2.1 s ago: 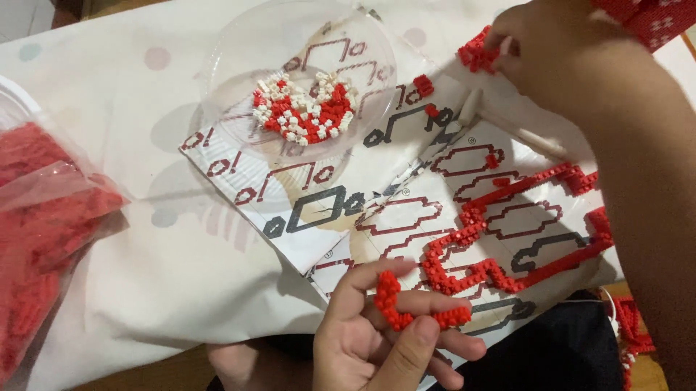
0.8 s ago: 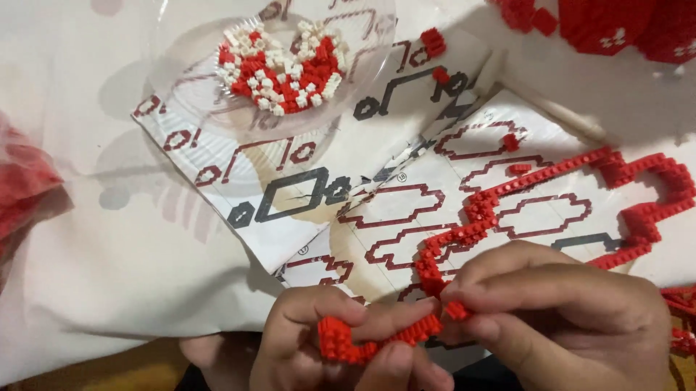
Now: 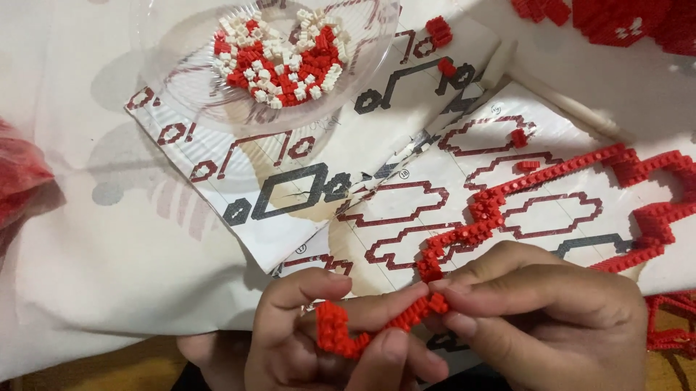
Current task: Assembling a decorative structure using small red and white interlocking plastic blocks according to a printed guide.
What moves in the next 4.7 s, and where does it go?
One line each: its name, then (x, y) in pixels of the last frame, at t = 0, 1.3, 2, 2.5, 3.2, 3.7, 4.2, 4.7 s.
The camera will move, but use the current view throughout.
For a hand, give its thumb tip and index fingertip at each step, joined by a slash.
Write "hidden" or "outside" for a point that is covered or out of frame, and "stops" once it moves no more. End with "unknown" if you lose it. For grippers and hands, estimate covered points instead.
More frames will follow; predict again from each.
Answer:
curved red block strip: (381, 332) (363, 363) (382, 370) (436, 266) (441, 346) (471, 334) (488, 304) (474, 288)
small red brick: (438, 303) (431, 354) (445, 377) (505, 260) (504, 352) (537, 338) (549, 305) hidden
left hand: (393, 325)/(347, 297) (423, 363)/(338, 339) (435, 377)/(355, 383) (408, 327)/(337, 226) (456, 359)/(407, 257) (473, 362)/(440, 257) (478, 311)/(452, 263) (458, 296)/(454, 271)
right hand: (448, 322)/(454, 286) (445, 362)/(443, 336) (466, 390)/(441, 350) (503, 275)/(527, 245) (533, 375)/(492, 307) (522, 351)/(525, 315) (541, 320)/(529, 282) (517, 315)/(513, 263)

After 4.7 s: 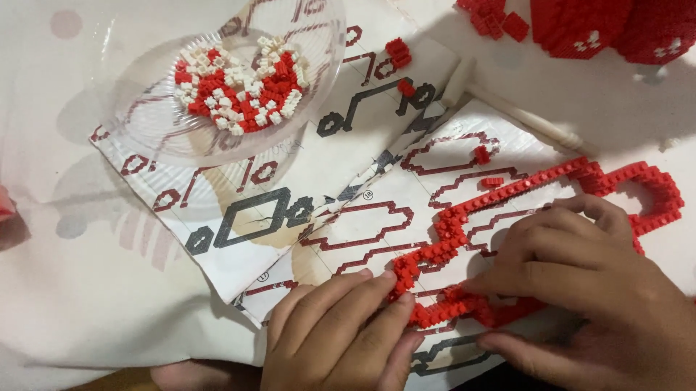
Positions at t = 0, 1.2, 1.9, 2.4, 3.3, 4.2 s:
left hand: (415, 323)/(411, 297) (417, 328)/(397, 292) (428, 339)/(420, 289) (420, 308)/(422, 294) (422, 322)/(421, 292) (424, 322)/(420, 293)
right hand: (480, 340)/(474, 286) (446, 315)/(438, 300) (454, 315)/(457, 312) (475, 327)/(465, 279) (501, 319)/(491, 290) (502, 309)/(490, 284)

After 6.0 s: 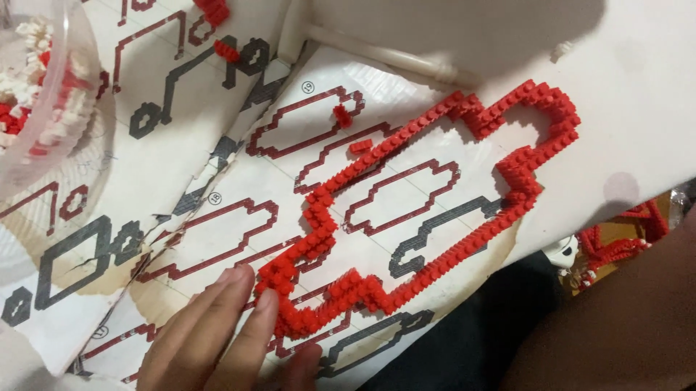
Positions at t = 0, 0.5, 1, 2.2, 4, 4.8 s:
curved red block strip: (307, 320) (308, 322) (290, 334) (290, 335) (313, 321) (325, 322)
large red block frame: (419, 206) (422, 207) (402, 215) (405, 212) (383, 219) (399, 214)
left hand: (315, 339)/(272, 298) (324, 332)/(264, 281) (282, 356)/outside (299, 383)/(293, 380) (306, 366)/(308, 303) (311, 368)/(311, 303)

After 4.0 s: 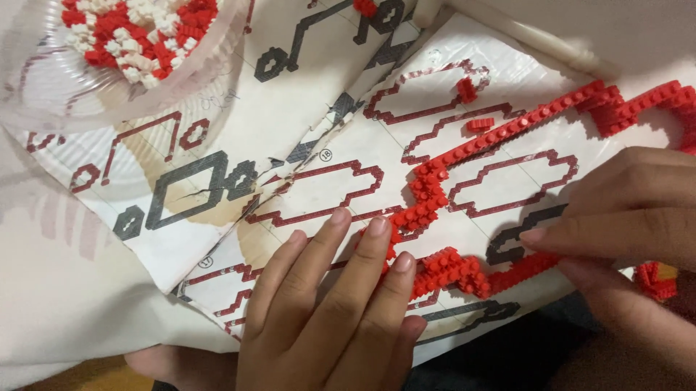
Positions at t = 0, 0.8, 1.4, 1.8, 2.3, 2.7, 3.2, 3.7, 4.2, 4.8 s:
large red block frame: (520, 190) (526, 190) (526, 196) (529, 194) (528, 192) (528, 190) (529, 190) (529, 187) (531, 185) (532, 175)
left hand: (415, 322)/(411, 264) (418, 325)/(412, 265) (398, 296)/(410, 266) (386, 298)/(407, 271) (387, 303)/(399, 259) (393, 285)/(403, 262) (403, 285)/(411, 261) (400, 303)/(397, 248) (389, 282)/(402, 247) (389, 266)/(398, 245)

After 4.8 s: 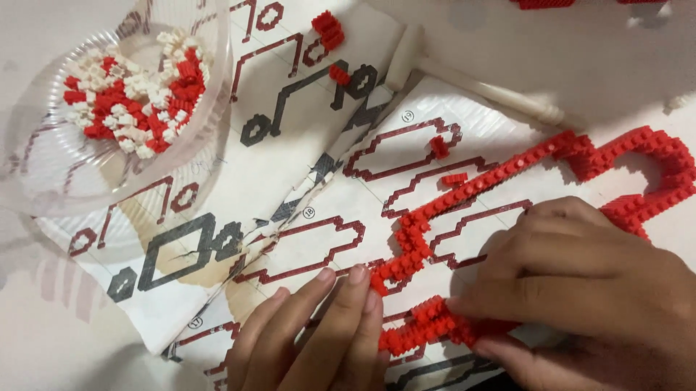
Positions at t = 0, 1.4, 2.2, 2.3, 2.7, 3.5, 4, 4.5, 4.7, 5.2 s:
curved red block strip: (400, 339) (403, 338) (430, 323) (430, 324) (431, 325) (409, 337) (395, 346) stops
large red block frame: (502, 232) (507, 235) (513, 234) (514, 237) (516, 241) (522, 266) (527, 254) (527, 254) (525, 252) (535, 261)
left hand: (370, 324)/(379, 301) (374, 291)/(375, 281) outside/(415, 304) outside/(416, 303) outside/(412, 298) outside/(392, 312) outside/(369, 312) outside/(360, 299) outside/(360, 273) (387, 324)/(381, 281)
right hand: (461, 334)/(453, 303) (465, 339)/(453, 309) (468, 343)/(459, 320) (467, 336)/(466, 324) (471, 345)/(464, 337) outside/(429, 366) outside/(426, 360) outside/(418, 366) outside/(410, 327) (446, 359)/(416, 319)

